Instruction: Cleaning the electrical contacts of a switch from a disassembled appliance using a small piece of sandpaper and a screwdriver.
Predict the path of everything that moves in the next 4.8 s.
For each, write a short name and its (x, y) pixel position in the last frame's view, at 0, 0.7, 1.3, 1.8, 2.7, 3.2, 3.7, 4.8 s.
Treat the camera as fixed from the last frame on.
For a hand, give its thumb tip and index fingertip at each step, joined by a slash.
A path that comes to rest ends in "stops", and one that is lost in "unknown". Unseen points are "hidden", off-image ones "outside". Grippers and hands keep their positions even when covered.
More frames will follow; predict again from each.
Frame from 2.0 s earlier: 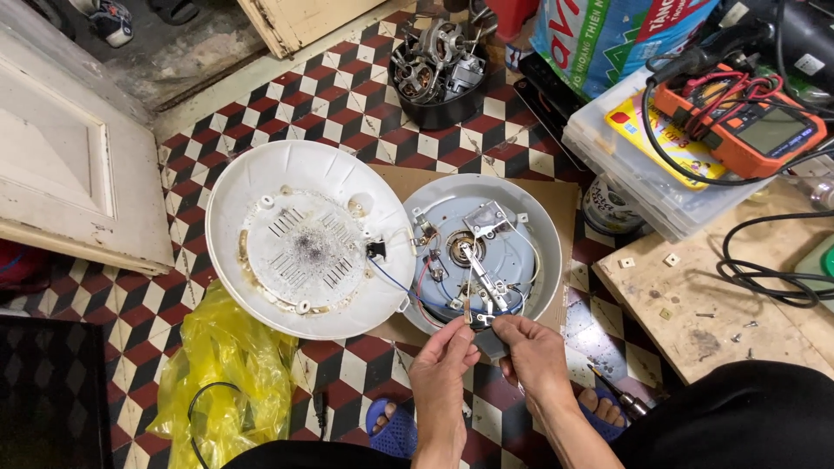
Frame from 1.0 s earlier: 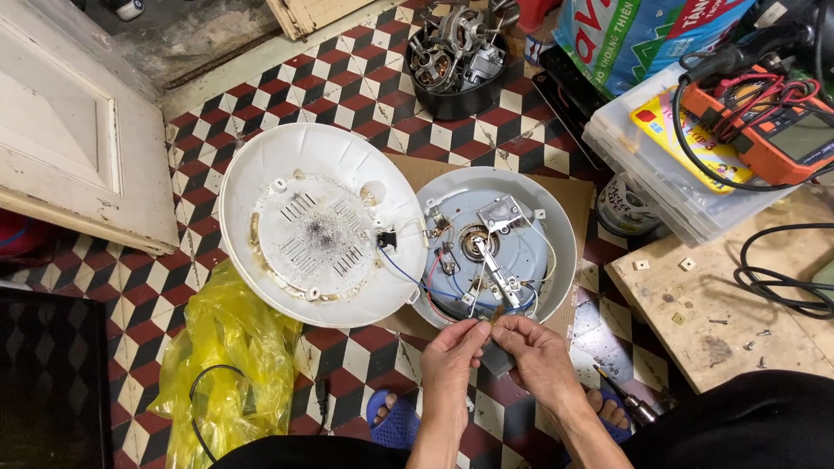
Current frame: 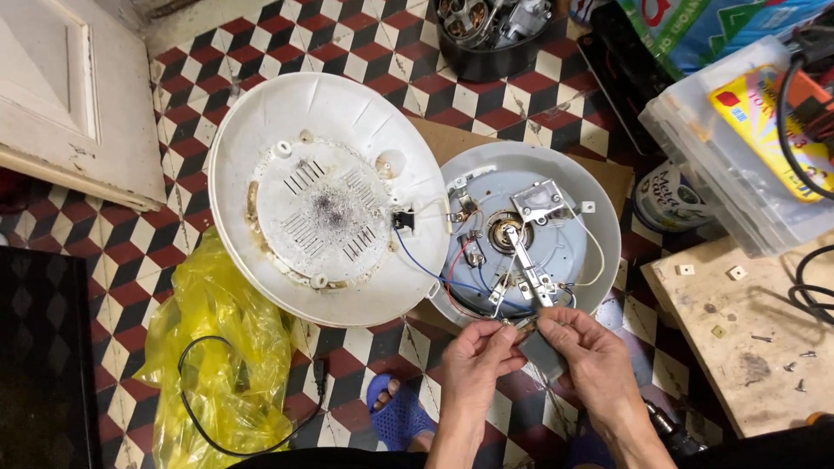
small grey sandpaper piece: (545, 354) (556, 352) (544, 348) (541, 344) (539, 354) (532, 353) (560, 340) (575, 318)
left hand: (510, 334)/(511, 331) (495, 328)/(502, 323) (497, 328)/(506, 322) (497, 327)/(507, 323) (512, 337)/(509, 329) (508, 331)/(516, 329) (513, 342)/(526, 344) (517, 338)/(524, 337)
right hand: (547, 326)/(538, 322) (557, 322)/(547, 325) (547, 318)/(538, 319) (544, 316)/(534, 318) (541, 326)/(531, 324) (538, 327)/(529, 319) (574, 314)/(572, 303) (563, 325)/(572, 286)

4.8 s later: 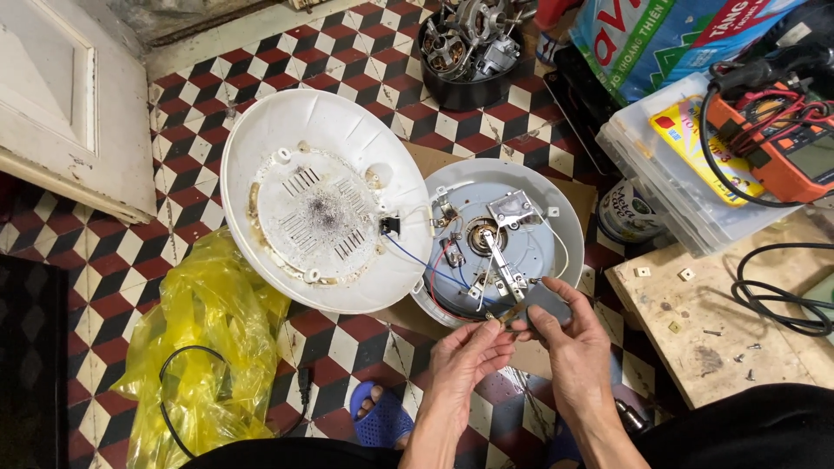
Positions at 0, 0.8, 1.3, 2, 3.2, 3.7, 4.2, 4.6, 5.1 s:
small grey sandpaper piece: (545, 307) (527, 313) (525, 307) (516, 300) (521, 310) (514, 302) (529, 303) stops
left hand: (494, 326)/(501, 328) (494, 328)/(498, 330) (497, 324)/(501, 326) (492, 323)/(496, 324) (494, 325)/(502, 324) (494, 324)/(503, 324) (500, 322)/(510, 320) (502, 319)/(511, 321) (503, 313)/(510, 314)
right hand: (534, 313)/(542, 280) (525, 320)/(519, 322) (526, 313)/(518, 318) (519, 315)/(511, 326) (522, 324)/(514, 333) (519, 320)/(513, 333) (528, 322)/(522, 336) (523, 315)/(519, 336) (523, 314)/(518, 328)

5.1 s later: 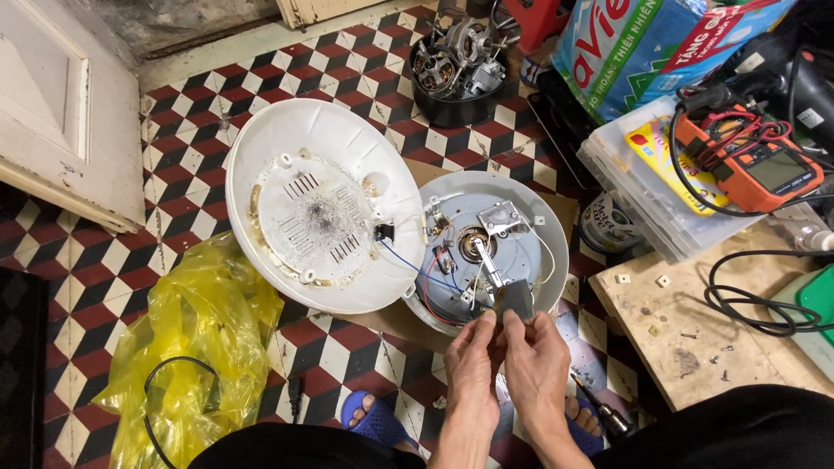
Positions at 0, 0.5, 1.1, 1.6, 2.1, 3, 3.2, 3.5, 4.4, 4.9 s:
small grey sandpaper piece: (513, 300) (512, 289) (516, 290) (516, 300) (513, 288) (517, 289) (519, 296) (521, 295) (517, 285) (515, 279)
right hand: (508, 314)/(504, 328) (510, 308)/(507, 323) (511, 311)/(512, 331) (511, 315)/(508, 328) (510, 308)/(511, 327) (511, 309)/(509, 325) (513, 312)/(511, 329) (513, 311)/(513, 331) (515, 303)/(513, 325) (515, 296)/(512, 316)

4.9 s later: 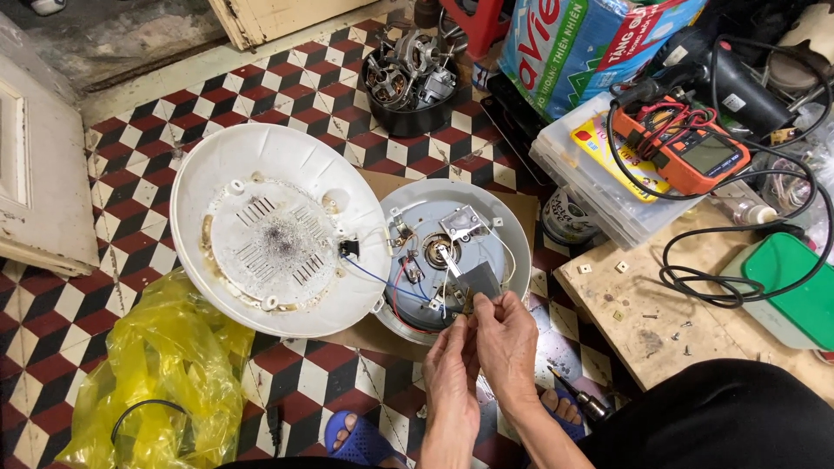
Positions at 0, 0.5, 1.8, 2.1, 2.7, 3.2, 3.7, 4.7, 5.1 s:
small grey sandpaper piece: (480, 283) (496, 267) (521, 300) (537, 305) (538, 331) (528, 337) (527, 337) (638, 375) (673, 387)
small brass switch contact strip: (467, 310) (469, 314) (462, 323) (464, 326) (493, 340) (524, 354) (524, 352) (628, 383) (632, 369)
left hand: (459, 323)/(468, 321) (462, 326)/(469, 323) (468, 330)/(471, 328) (471, 337)/(470, 331) (501, 368)/(499, 350) (519, 389)/(531, 365) (529, 392)/(532, 368) (622, 400)/(621, 392) (628, 379)/(622, 378)
right hand: (481, 300)/(480, 320) (498, 284)/(492, 289) (521, 314)/(525, 321) (539, 320)/(541, 308) (549, 351)/(530, 343) (539, 346)/(525, 351) (533, 347)/(524, 353) unknown

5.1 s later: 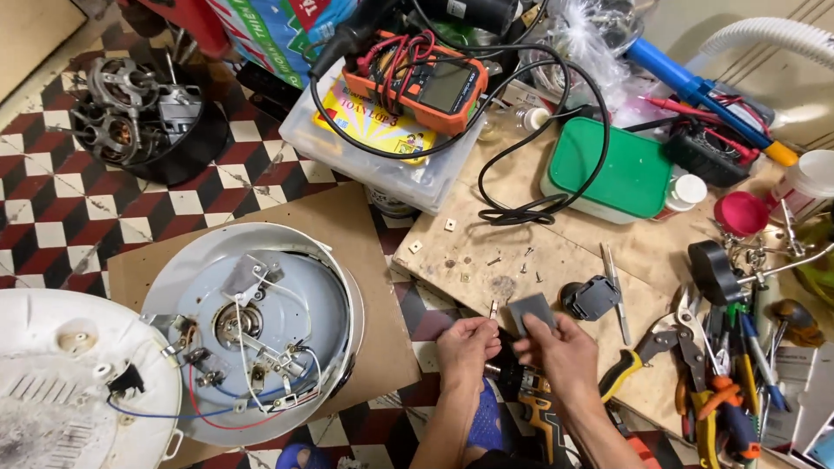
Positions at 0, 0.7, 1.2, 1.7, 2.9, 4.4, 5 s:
small grey sandpaper piece: (529, 313) (496, 299) (493, 296) (492, 295) (489, 290) (499, 317) (551, 352)
left hand: (492, 324)/(490, 322) (486, 325)/(487, 322) (482, 324)/(484, 321) (479, 323)/(483, 321) (476, 325)/(479, 323) (481, 323)/(481, 319) (478, 316)/(481, 297)
right hand: (531, 322)/(529, 325) (493, 306)/(500, 323) (488, 304)/(498, 321) (487, 304)/(496, 321) (489, 301)/(497, 317) (508, 333)/(500, 299) (554, 370)/(544, 368)

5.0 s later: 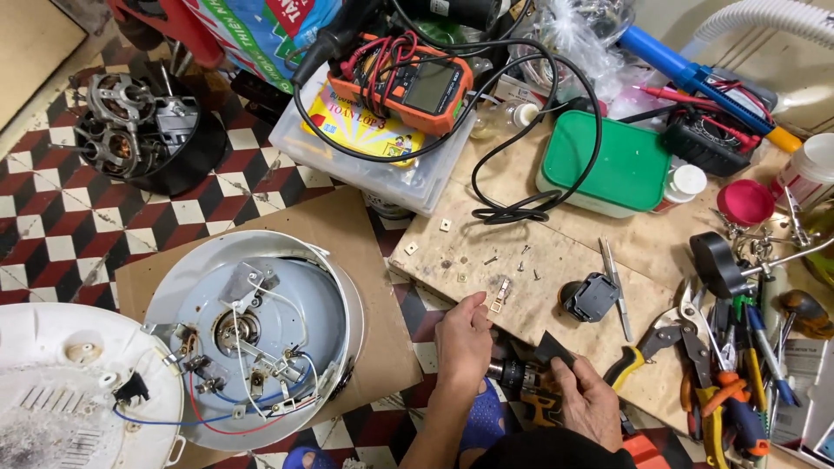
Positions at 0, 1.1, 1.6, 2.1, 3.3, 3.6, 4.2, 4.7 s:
small grey sandpaper piece: (554, 350) (606, 218) (346, 379) (298, 370) (302, 363) (299, 359) (302, 364) (297, 366)
left hand: (476, 316)/(480, 296) (292, 436)/(295, 417) (292, 392)/(307, 385) (289, 401)/(299, 391) (287, 393)/(300, 387) stops
right hand: (557, 368)/(547, 366) (596, 208)/(577, 215) (344, 392)/(340, 367) (294, 385)/(295, 385) (289, 378)/(292, 383) (289, 377)/(292, 381) (286, 377)/(298, 374) (284, 379)/(292, 382)

